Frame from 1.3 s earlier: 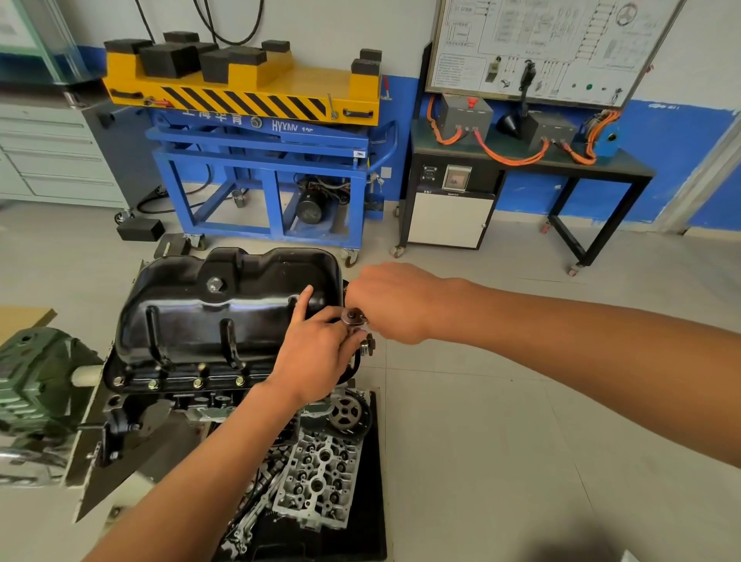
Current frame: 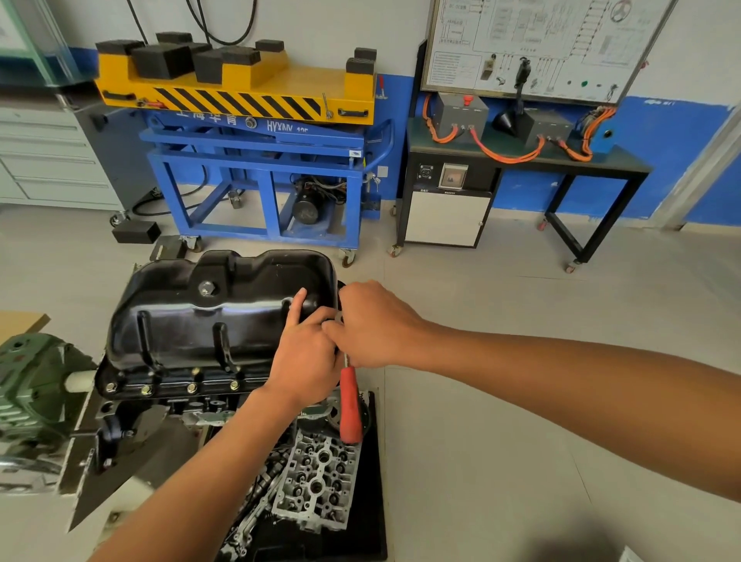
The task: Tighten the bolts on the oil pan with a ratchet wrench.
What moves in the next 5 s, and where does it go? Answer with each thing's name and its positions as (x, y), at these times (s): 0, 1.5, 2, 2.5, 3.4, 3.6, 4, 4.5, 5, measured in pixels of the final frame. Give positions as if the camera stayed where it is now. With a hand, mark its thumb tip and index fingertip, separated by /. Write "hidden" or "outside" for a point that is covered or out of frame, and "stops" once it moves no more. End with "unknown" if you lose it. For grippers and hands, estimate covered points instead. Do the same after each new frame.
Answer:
red-handled ratchet wrench: (348, 388) (357, 389) (297, 372) (365, 383) (353, 314) (385, 361) (310, 365) (379, 362) (352, 325)
right hand: (330, 319)/(345, 327) (339, 324)/(334, 332) (324, 318)/(326, 326) (354, 354)/(338, 344) (344, 321)/(378, 307) (337, 317)/(371, 319) (326, 307)/(327, 329) (358, 354)/(361, 343) (359, 314)/(355, 313)

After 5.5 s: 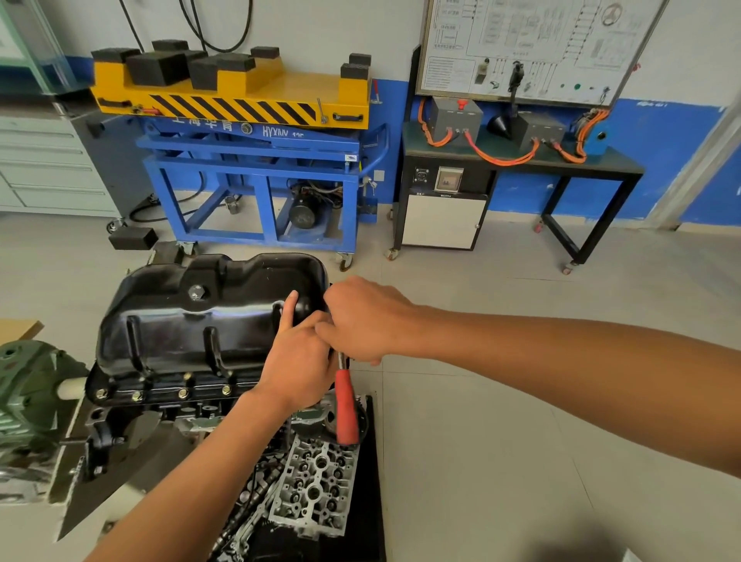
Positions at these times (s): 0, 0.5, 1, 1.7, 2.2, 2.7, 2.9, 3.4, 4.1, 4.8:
red-handled ratchet wrench: (344, 388) (291, 366) (392, 338) (343, 327) (329, 385) (300, 376) (336, 384) (331, 280) (384, 361) (292, 371)
left hand: (339, 353)/(345, 350) (331, 340)/(339, 358) (348, 334)/(337, 348) (348, 336)/(330, 358) (330, 360)/(338, 358) (332, 348)/(335, 327) (333, 364)/(338, 361) (347, 337)/(331, 353) (344, 343)/(340, 351) (341, 353)/(348, 358)
right hand: (324, 318)/(343, 330) (312, 319)/(319, 330) (355, 324)/(361, 323) (343, 324)/(358, 320) (327, 330)/(340, 341) (308, 341)/(324, 344) (329, 351)/(339, 343) (340, 317)/(323, 322) (324, 329)/(361, 324) (310, 322)/(326, 356)

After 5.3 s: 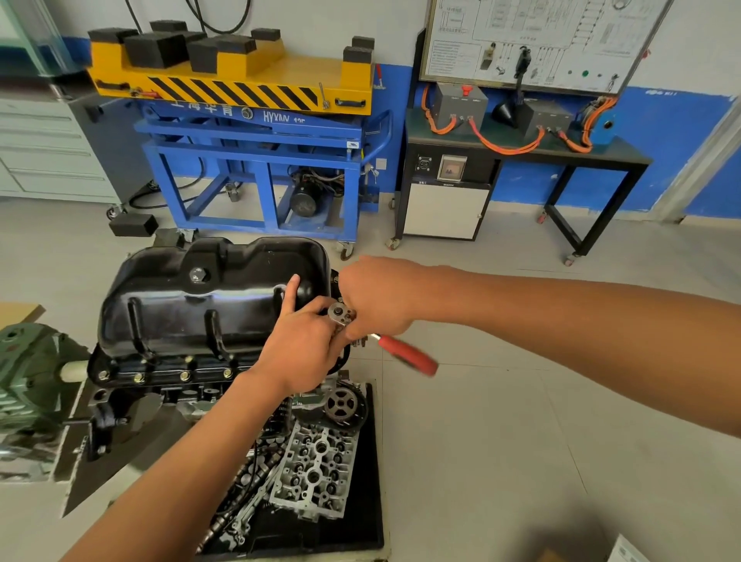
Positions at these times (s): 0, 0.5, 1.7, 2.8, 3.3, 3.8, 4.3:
red-handled ratchet wrench: (383, 341) (336, 270) (362, 367) (377, 356) (354, 295) (345, 267) (361, 369)
left hand: (346, 328)/(341, 334) (348, 323)/(324, 346) (346, 328)/(343, 334) (346, 329)/(344, 332) (352, 321)/(335, 340) (349, 322)/(333, 343) (346, 334)/(348, 334)
right hand: (348, 329)/(371, 318) (348, 307)/(319, 300) (325, 308)/(360, 316) (344, 324)/(365, 329) (357, 288)/(364, 303) (352, 311)/(338, 308) (327, 317)/(360, 340)

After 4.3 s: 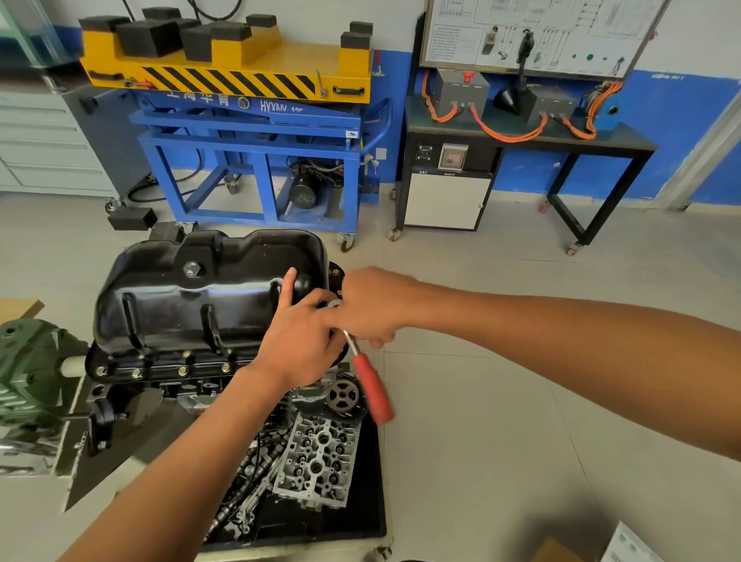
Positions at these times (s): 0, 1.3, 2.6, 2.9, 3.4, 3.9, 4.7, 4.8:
red-handled ratchet wrench: (360, 363) (341, 304) (355, 315) (362, 320) (307, 321) (367, 322) (359, 272) (372, 281)
left hand: (345, 327)/(346, 327) (347, 315)/(335, 332) (325, 315)/(333, 280) (332, 299)/(340, 269) (350, 300)/(347, 274) (339, 302)/(345, 275) (341, 313)/(342, 265) (340, 313)/(343, 269)
right hand: (324, 311)/(358, 334) (352, 288)/(358, 292) (329, 305)/(348, 321) (356, 335)/(349, 323) (262, 351)/(255, 370) (393, 352)/(378, 359) (388, 243)/(381, 246) (406, 263)/(404, 266)

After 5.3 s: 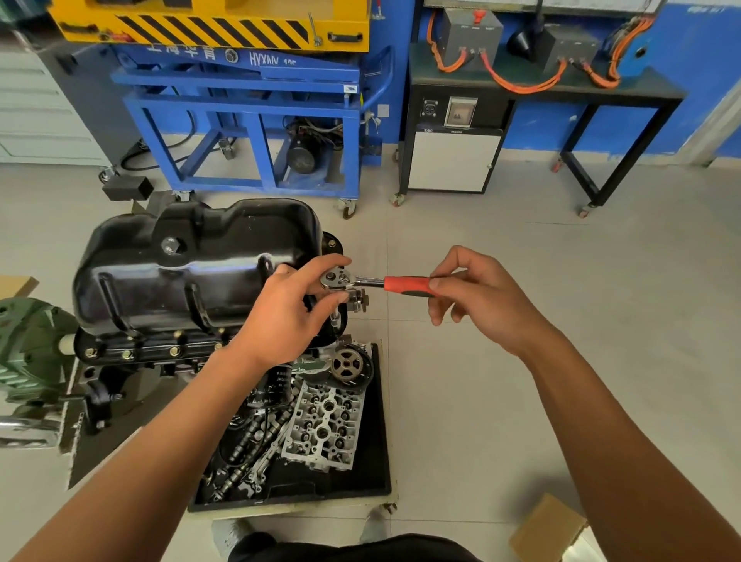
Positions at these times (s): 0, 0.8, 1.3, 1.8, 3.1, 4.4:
red-handled ratchet wrench: (387, 283) (401, 294) (389, 279) (421, 303) (375, 294) (314, 314)
left hand: (345, 293)/(348, 256) (378, 287)/(387, 298) (356, 264)/(382, 263) (381, 233)/(412, 235) (332, 268)/(350, 270) (288, 282)/(305, 285)
right hand: (428, 283)/(436, 287) (405, 248)/(408, 291) (395, 251)/(410, 282) (427, 327)/(455, 326) (405, 310)/(399, 315) (317, 310)/(338, 352)

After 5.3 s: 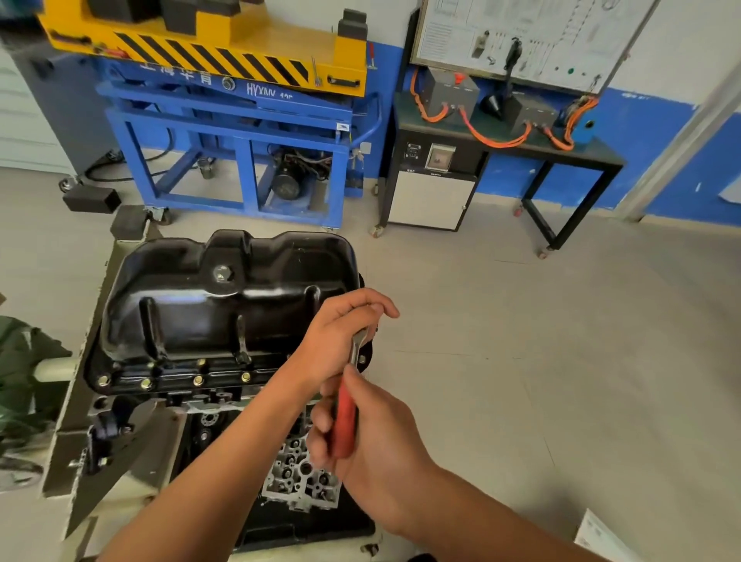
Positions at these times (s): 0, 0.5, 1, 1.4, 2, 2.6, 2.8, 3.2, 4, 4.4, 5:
red-handled ratchet wrench: (347, 392) (391, 359) (381, 309) (383, 355) (332, 396) (392, 341) (390, 307) (391, 350) (369, 384) (397, 312) (399, 354)
left hand: (378, 305)/(397, 315) (363, 315)/(388, 321) (372, 303)/(391, 291) (371, 292)/(393, 294) (374, 311)/(388, 325) (374, 301)/(389, 313) (374, 291)/(397, 307) (373, 299)/(382, 310) (358, 298)/(384, 311) (373, 298)/(399, 297) (375, 285)/(395, 290)
right hand: (341, 367)/(313, 396) (376, 393)/(409, 396) (379, 298)/(383, 299) (359, 394)/(389, 404) (279, 404)/(306, 428) (397, 385)/(401, 369) (397, 316)/(402, 306) (376, 373)/(418, 379) (349, 393)/(376, 397) (403, 308)/(397, 310) (374, 346)/(404, 355)

